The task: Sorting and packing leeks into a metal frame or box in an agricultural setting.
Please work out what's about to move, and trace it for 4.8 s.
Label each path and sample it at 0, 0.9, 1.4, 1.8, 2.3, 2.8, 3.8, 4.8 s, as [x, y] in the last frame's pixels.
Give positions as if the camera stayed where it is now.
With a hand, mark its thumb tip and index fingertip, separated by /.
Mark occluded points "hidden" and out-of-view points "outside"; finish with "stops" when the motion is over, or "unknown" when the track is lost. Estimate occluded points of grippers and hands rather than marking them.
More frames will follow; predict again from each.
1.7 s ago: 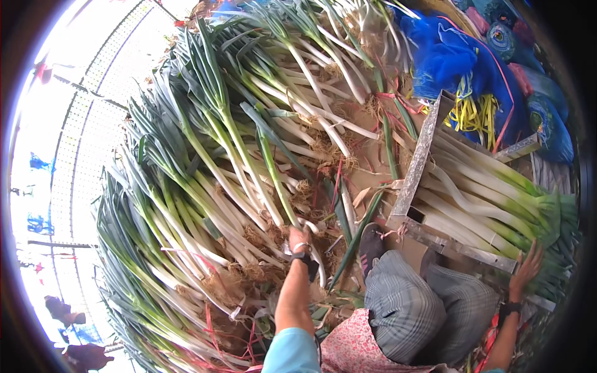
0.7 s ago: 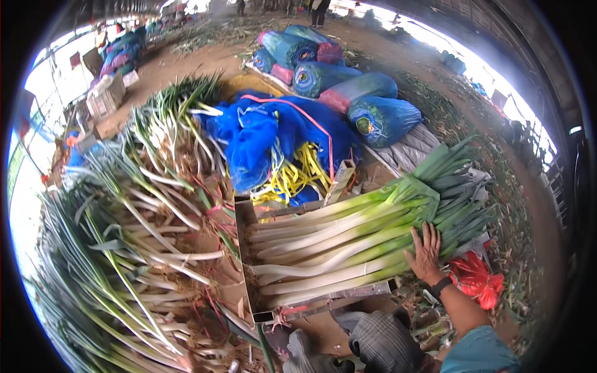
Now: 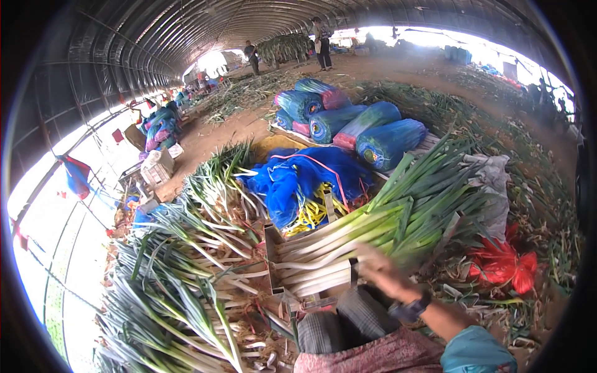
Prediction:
pair of long leeks: [213, 326] [325, 239] [422, 199] [378, 243] [382, 246] [393, 250] [379, 245] [376, 250]
left hand: [228, 364]/[223, 358] outside [332, 258]/[342, 225] [292, 277]/[298, 259] [321, 268]/[312, 257] [327, 271]/[319, 261] [324, 276]/[322, 266] [320, 279]/[317, 268]
right hand: [359, 268]/[357, 248] [344, 238]/[327, 231] [454, 162]/[454, 166] [408, 240]/[407, 229] [391, 241]/[391, 235] [424, 204]/[432, 202] [389, 223]/[378, 218] [392, 255]/[384, 243]

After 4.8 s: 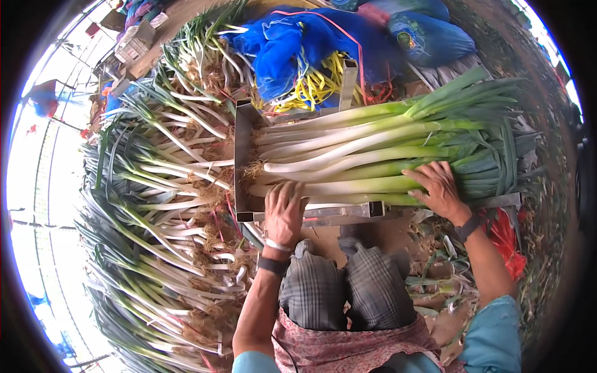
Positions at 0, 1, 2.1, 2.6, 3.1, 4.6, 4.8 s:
pair of long leeks: [387, 168] [373, 168] [373, 168] hidden hidden hidden hidden
pair of long leeks: [131, 173] [131, 173] [131, 173] [143, 177] [140, 196] hidden [516, 89]
left hand: [305, 201]/[302, 185] [307, 199]/[308, 183] [240, 237]/[237, 228] [205, 189]/[202, 194] [228, 243]/[226, 239] outside/[198, 353] [217, 340]/[208, 314]
right hand: [412, 193]/[407, 171] [398, 161]/[396, 149] [395, 179]/[401, 155] [422, 183]/[428, 158] [430, 180]/[435, 157] [551, 156]/[549, 187] [559, 88]/[548, 59]

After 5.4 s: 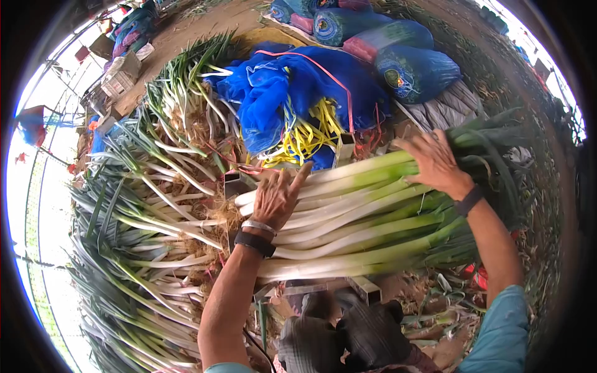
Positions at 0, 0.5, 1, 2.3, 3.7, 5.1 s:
pair of long leeks: [382, 170] [392, 161] [403, 156] [406, 161] [364, 184] hidden
pair of thick leeks: hidden hidden hidden hidden [114, 247] [143, 230]
left hand: [291, 198]/[306, 165] [297, 202]/[297, 179] [297, 200]/[293, 185] [297, 201]/[292, 187] [297, 199]/[284, 175] [200, 243]/[199, 241]
right hand: [412, 173]/[401, 145] [403, 178]/[398, 153] [423, 149]/[425, 143] [496, 140]/[500, 131] [502, 214]/[500, 191] unknown

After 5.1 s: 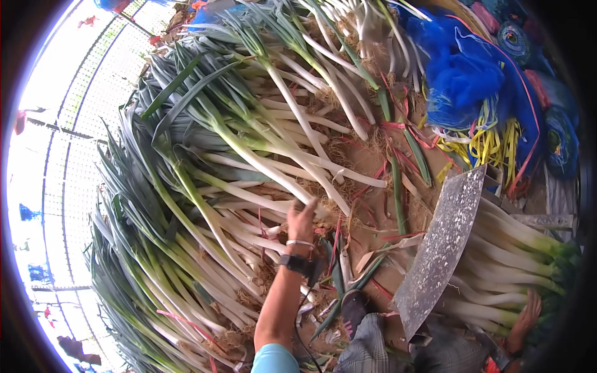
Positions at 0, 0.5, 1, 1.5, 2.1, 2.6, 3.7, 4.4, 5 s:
pair of thick leeks: [235, 140] [236, 173] outside hidden hidden [529, 315] hidden [541, 288] [552, 290]
left hand: [315, 193]/[310, 188] [315, 248]/[313, 244] outside unknown

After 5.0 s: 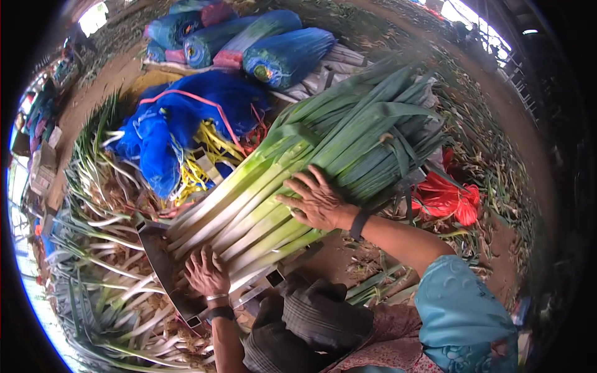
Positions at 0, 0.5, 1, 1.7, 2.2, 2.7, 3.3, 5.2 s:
small bunch of leeks: hidden hidden hidden hidden hidden hidden [131, 334] outside
left hand: [214, 258]/[203, 249] [211, 259]/[203, 252] [224, 254]/[212, 248] [224, 252]/[212, 245] [218, 300]/[206, 288] [243, 347]/[234, 344] [160, 292]/[160, 290] outside
right hand: [292, 216]/[275, 198] [356, 156]/[354, 147] [374, 162]/[373, 155] [356, 236]/[348, 222] [284, 213]/[275, 196] [289, 209]/[278, 192] [308, 199]/[298, 182] [278, 281]/[258, 263]

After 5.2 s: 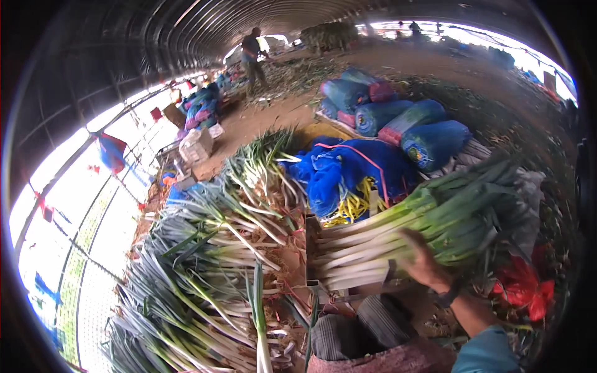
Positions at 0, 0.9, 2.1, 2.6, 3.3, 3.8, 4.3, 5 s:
small bunch of leeks: [261, 331] [388, 305] [456, 295] [476, 244] [411, 248] [404, 241] [411, 230] [403, 230]
left hand: [239, 364]/[236, 355] outside [267, 348]/[267, 339] [245, 365]/[245, 364] [332, 307]/[333, 297] [354, 256]/[343, 244] [295, 237]/[297, 239] [325, 232]/[326, 233]
right hand: [399, 266]/[399, 242] [388, 330]/[385, 324] [483, 282]/[472, 274] [510, 233]/[499, 225] [412, 266]/[407, 244] [423, 239]/[404, 233] [426, 229]/[406, 221] [415, 238]/[405, 223]

